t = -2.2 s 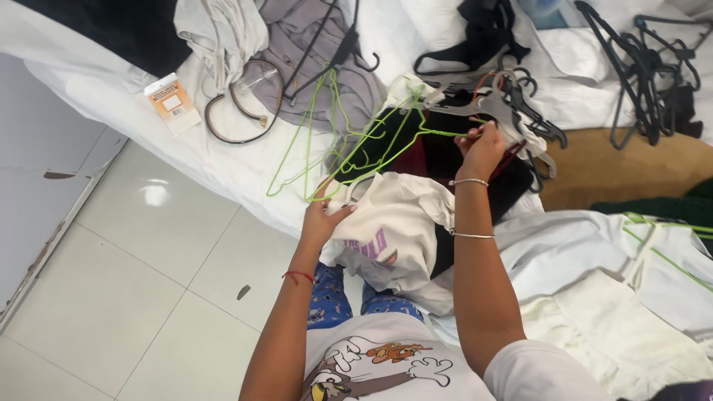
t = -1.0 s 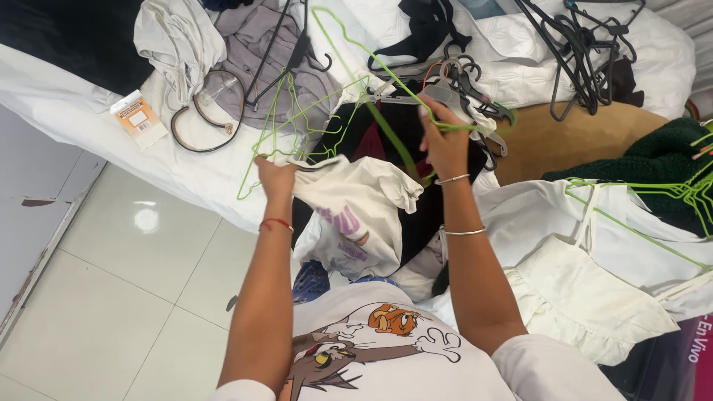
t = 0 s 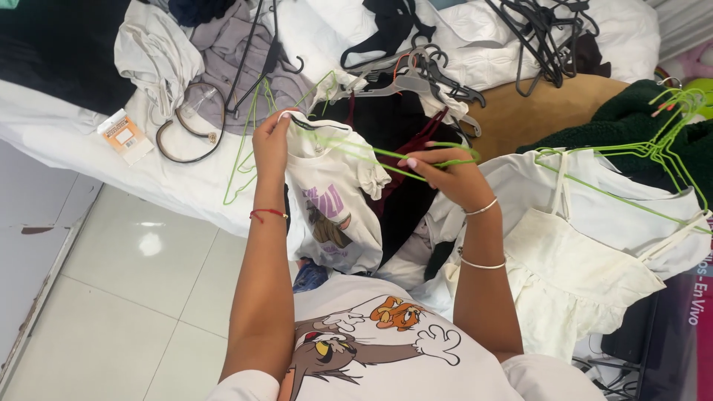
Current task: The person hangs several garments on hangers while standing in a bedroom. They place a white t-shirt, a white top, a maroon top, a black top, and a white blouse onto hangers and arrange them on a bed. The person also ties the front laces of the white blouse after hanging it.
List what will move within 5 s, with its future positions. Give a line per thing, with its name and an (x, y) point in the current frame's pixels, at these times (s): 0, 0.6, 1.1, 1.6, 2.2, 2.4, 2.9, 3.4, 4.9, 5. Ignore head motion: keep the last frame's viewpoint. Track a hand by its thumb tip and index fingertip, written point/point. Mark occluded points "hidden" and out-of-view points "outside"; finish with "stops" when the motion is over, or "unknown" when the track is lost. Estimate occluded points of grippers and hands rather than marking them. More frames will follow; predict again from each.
white printed t-shirt: (332, 195) (370, 108) (397, 168) (409, 210) (551, 367) (544, 298) (539, 241) (572, 250) stops
green wire hanger: (373, 156) (421, 174) (484, 131) (544, 258) (695, 380) outside (663, 161) (650, 151) stops
maroon strappy top: (412, 150) (412, 150) (412, 150) (412, 150) (412, 150) (412, 150) (412, 150) (412, 150) (384, 163) (383, 165)
translucent gray plastic hanger: (407, 85) (407, 85) (407, 85) (407, 85) (407, 85) (407, 85) (407, 85) (407, 85) (495, 71) (496, 74)
left hand: (290, 114)/(295, 106) (356, 175)/(358, 136) (421, 167)/(418, 155) (377, 142)/(370, 133) (558, 303)/(528, 298) (573, 248)/(571, 246) (565, 148)/(563, 143) (393, 175)/(390, 171) (414, 152)/(416, 138) (415, 155)/(416, 141)
right hand: (409, 160)/(403, 153) (455, 115)/(445, 107) (445, 135)/(441, 131) (544, 260)/(534, 252) (686, 385)/outside (634, 331)/(692, 331) (579, 217)/(602, 205) (449, 158)/(444, 152) (456, 105)/(457, 101) (453, 109)/(455, 106)

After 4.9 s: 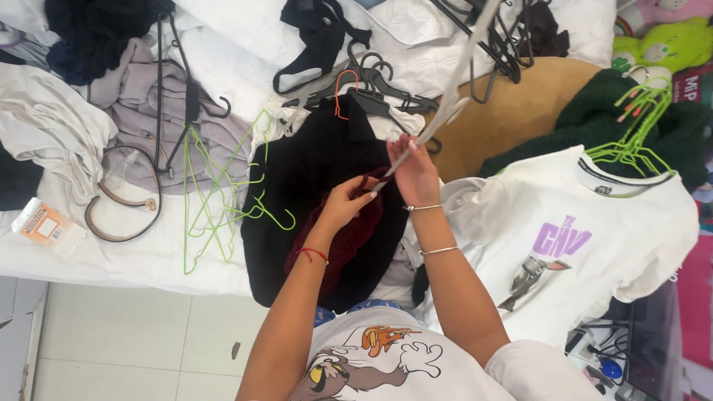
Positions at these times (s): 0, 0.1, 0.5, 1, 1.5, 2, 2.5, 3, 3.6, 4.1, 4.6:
maroon strappy top: (345, 228) (347, 235) (376, 273) (358, 254) (358, 243) (355, 244) (353, 238) (287, 250) (234, 260) (245, 273) (270, 256)
translucent gray plastic hanger: (448, 102) (450, 106) (471, 115) (453, 113) (493, 118) (432, 104) (503, 16) (473, 24) stops
green wire hanger: (239, 189) (239, 189) (239, 189) (239, 189) (239, 189) (239, 189) (239, 189) (239, 189) (247, 202) (225, 205) (239, 209)
left hand: (377, 197)/(376, 179) (378, 201)/(376, 183) (379, 216)/(379, 190) (381, 198)/(378, 198) (361, 185)/(361, 184) (373, 182)/(375, 191) (362, 214)/(362, 219) (296, 233)/(304, 226) (244, 251)/(252, 243) (261, 228)/(257, 235) (276, 254)/(280, 250)
right hand: (412, 143)/(412, 140) (410, 148)/(411, 145) (427, 150)/(430, 149) (413, 146)/(422, 145) (449, 129)/(454, 125) (405, 131)/(406, 114) (496, 40)/(482, 41) (279, 190)/(268, 184) (266, 195)/(268, 191) (266, 198)/(252, 186) (281, 215)/(301, 200)

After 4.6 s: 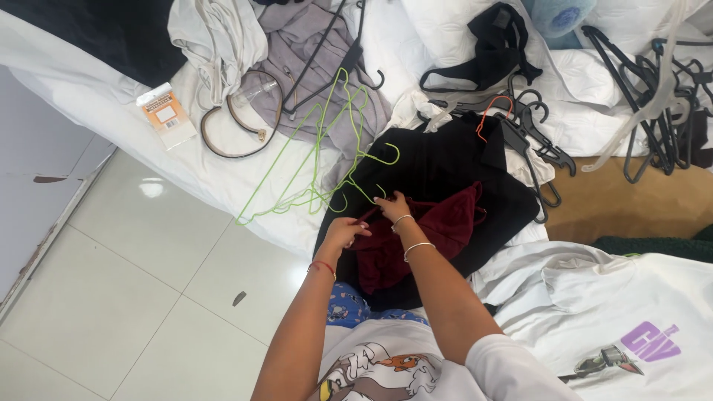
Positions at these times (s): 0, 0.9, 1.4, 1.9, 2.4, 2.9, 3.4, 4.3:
maroon strappy top: (423, 234) (403, 235) (422, 251) (417, 242) (433, 264) (472, 273) (459, 292) (438, 319)
green wire hanger: (340, 173) (368, 151) (425, 171) (557, 212) (520, 235) (596, 347) (572, 332) (575, 302)
left hand: (362, 229)/(364, 227) (378, 193)/(352, 163) (437, 188)/(453, 196) (395, 178)/(397, 181) (431, 209)/(424, 188) (427, 246)/(430, 237) (428, 327)/(420, 295) (410, 369)/(415, 371)
right hand: (374, 196)/(392, 191) (426, 187)/(417, 186) (497, 182)/(479, 179) (606, 216)/(596, 206) (546, 238)/(535, 226) (639, 342)/(623, 299) (637, 329)/(631, 286) (631, 306)/(635, 285)

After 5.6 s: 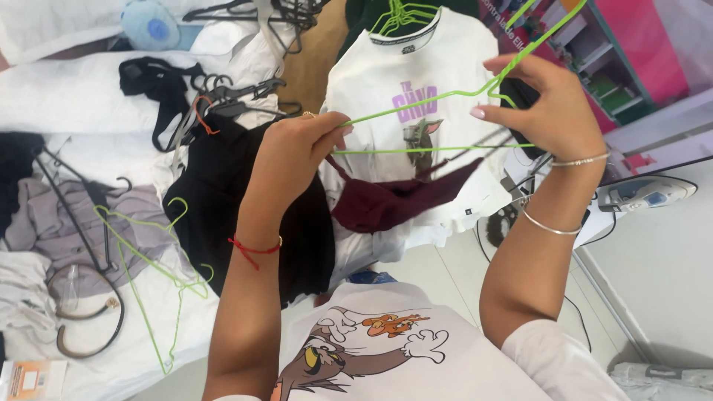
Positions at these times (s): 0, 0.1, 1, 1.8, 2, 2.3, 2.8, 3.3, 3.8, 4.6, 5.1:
maroon strappy top: (390, 200) (399, 188) (430, 136) (438, 121) stops
green wire hanger: (451, 117) (459, 101) (398, 46) stops
black top: (239, 206) (239, 206) (239, 206) (239, 206) (253, 210) (256, 204) (262, 216) (256, 220) (262, 231) (279, 227) (255, 235)
orange wire hanger: (203, 114) (203, 114) (203, 114) (203, 114) (203, 114) (203, 114) (234, 152) (219, 166) (252, 176) outside outside
green wire hanger: (154, 245) (154, 245) (154, 245) (154, 245) (154, 245) (154, 245) (154, 245) (154, 245) (154, 245) (154, 245) (165, 235)
left hand: (344, 128)/(342, 134) (366, 111)/(363, 122) (346, 57)/(344, 58) (265, 214)/(266, 221) (248, 224)/(248, 229) (228, 198)/(210, 201) (198, 209)/(190, 195) (188, 207)/(176, 208) (183, 209)/(187, 222) (252, 223)/(251, 230) (189, 264)/(186, 268)
right hand: (475, 112)/(487, 75) (503, 110)/(517, 80) (458, 30)/(458, 20) (267, 147)/(260, 135) (250, 152)/(250, 130) (250, 161)/(257, 150) (256, 166)/(272, 150) (248, 144)/(245, 138) (278, 156)/(273, 161) (219, 121)/(223, 124) (199, 205)/(201, 212)

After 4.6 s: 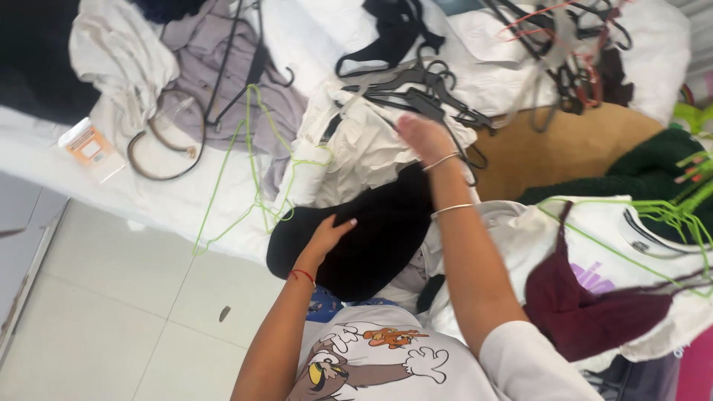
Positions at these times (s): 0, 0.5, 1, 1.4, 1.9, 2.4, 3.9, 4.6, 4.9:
black top: (362, 234) (336, 227) (343, 237) (369, 263) (332, 295) (317, 330) (392, 245) (376, 231) (383, 243)
green wire hanger: (271, 150) (277, 147) (386, 96) (435, 103) stops
left hand: (353, 224)/(342, 218) (283, 215)/(274, 206) (290, 228)/(281, 198) (362, 260)/(343, 210) (290, 318)/(263, 253) (403, 345)/(395, 295) (373, 239)/(339, 235) (352, 225)/(347, 204) (357, 235)/(360, 202)
right hand: (414, 117)/(412, 119) (323, 152)/(317, 155) (470, 113)/(459, 111) (369, 240)/(358, 244) (358, 280)/(345, 283) (377, 296)/(363, 297) (449, 244)/(434, 238) (399, 271)/(406, 222) (428, 241)/(426, 229)

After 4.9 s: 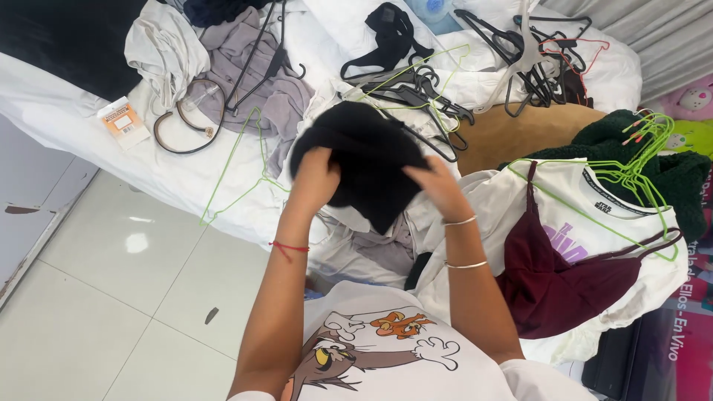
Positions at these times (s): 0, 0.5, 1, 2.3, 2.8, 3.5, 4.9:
black top: (362, 162) (359, 197) (371, 186) (351, 180) (358, 173) (356, 179) (343, 156)
green wire hanger: (421, 85) (421, 85) (421, 85) (402, 85) (401, 83) (404, 90) (400, 166)
left hand: (343, 167)/(346, 138) (305, 133)/(303, 138) (299, 107)/(308, 102) (322, 158)/(307, 156) (334, 136)/(325, 146) (340, 141)/(331, 147) (337, 112)/(333, 102)
right hand: (404, 176)/(402, 169) (427, 122)/(418, 127) (436, 143)/(418, 145) (439, 118)/(445, 122) (416, 100)/(412, 116) (411, 98)/(408, 108) (409, 146)/(406, 152)

